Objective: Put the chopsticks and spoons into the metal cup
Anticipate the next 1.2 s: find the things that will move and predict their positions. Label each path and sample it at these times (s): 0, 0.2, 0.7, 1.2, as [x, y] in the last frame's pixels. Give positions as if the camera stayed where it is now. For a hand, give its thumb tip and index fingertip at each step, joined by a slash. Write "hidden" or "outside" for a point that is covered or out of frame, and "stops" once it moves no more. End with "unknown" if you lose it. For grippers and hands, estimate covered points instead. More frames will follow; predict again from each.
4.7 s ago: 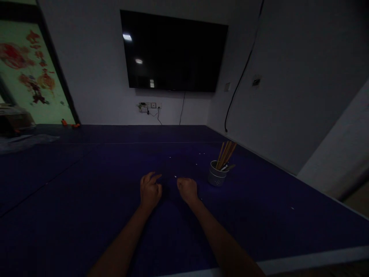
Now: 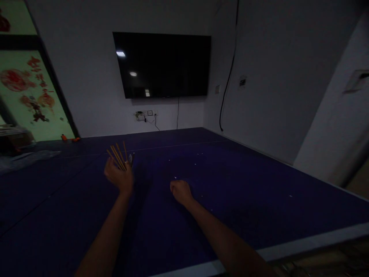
left hand: [128, 163]/[114, 159] [126, 157]/[96, 161] [129, 158]/[105, 157] unknown

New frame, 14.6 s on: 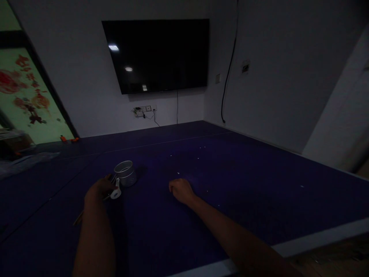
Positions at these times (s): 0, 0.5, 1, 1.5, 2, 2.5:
bunch of metal spoons: [110, 187] [107, 190] [105, 194] stops
right hand: [174, 189]/[169, 192] [174, 188]/[169, 192] [176, 183]/[173, 186] [188, 180]/[185, 184] [184, 182]/[182, 186] [184, 183]/[181, 187]

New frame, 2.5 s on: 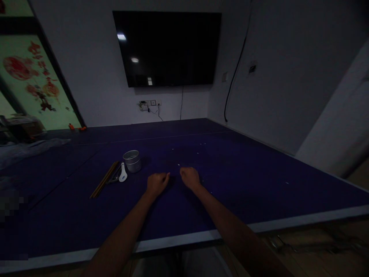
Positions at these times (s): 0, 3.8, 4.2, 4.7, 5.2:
bundle of wooden chopsticks: [105, 179] [104, 178] [119, 167] [143, 152] [166, 172]
left hand: [169, 174]/[165, 182] [115, 180]/[104, 182] unknown
right hand: [183, 172]/[180, 176] [183, 174]/[179, 177] [182, 174]/[179, 177] [181, 174]/[177, 176] [174, 179]/[164, 170]

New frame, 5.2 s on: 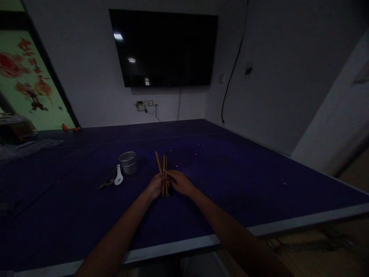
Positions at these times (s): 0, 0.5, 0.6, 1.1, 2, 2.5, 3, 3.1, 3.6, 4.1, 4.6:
left hand: [168, 174]/[167, 176] [166, 173]/[169, 175] [164, 172]/[168, 174] [164, 172]/[167, 174] [159, 176]/[160, 181] [163, 179]/[161, 181] [162, 178]/[162, 178] [162, 178]/[161, 178] [163, 178]/[162, 177] stops
right hand: [172, 181]/[161, 172] [172, 184]/[162, 177] [171, 184]/[162, 177] [170, 184]/[162, 176] [170, 183]/[165, 182] [167, 184]/[163, 181] [166, 183]/[163, 176] [166, 184]/[163, 176] [166, 184]/[163, 179] stops

